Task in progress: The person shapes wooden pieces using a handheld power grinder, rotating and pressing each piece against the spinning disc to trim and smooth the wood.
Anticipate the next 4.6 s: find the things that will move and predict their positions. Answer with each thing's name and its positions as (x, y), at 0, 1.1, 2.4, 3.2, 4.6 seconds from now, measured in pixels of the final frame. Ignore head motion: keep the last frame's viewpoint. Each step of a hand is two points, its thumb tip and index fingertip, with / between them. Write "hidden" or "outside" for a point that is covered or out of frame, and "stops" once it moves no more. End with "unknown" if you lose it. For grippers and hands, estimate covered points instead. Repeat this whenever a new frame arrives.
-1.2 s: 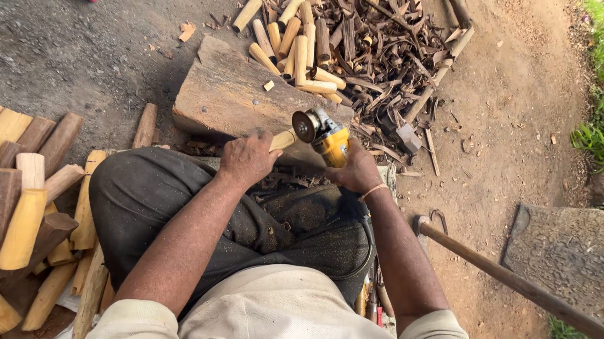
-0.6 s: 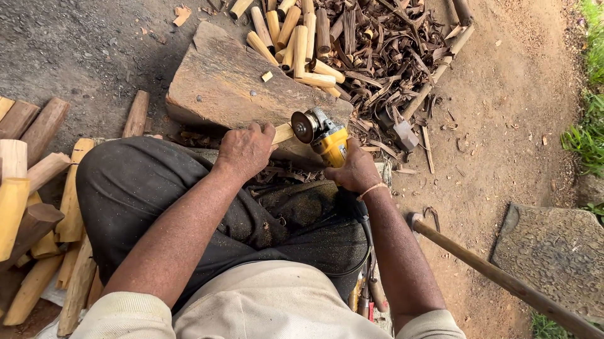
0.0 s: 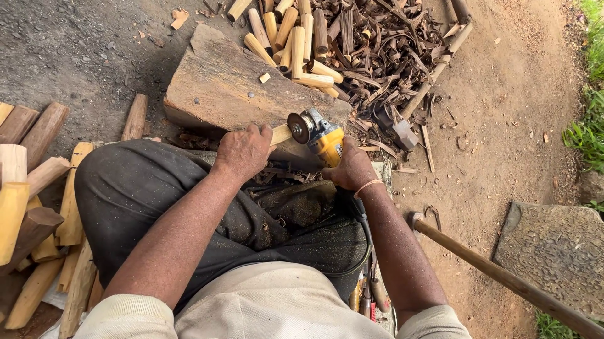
yellow angle grinder: (323, 140) (336, 134) (339, 122) (325, 143) (330, 145)
left hand: (270, 147)/(260, 125) (277, 149)/(262, 129) (276, 146)/(263, 140) (276, 145)/(260, 140) (269, 142)/(264, 125)
right hand: (324, 176)/(345, 147) (332, 169)/(353, 148) (334, 160)/(355, 138) (326, 176)/(347, 150) (328, 178)/(348, 155)

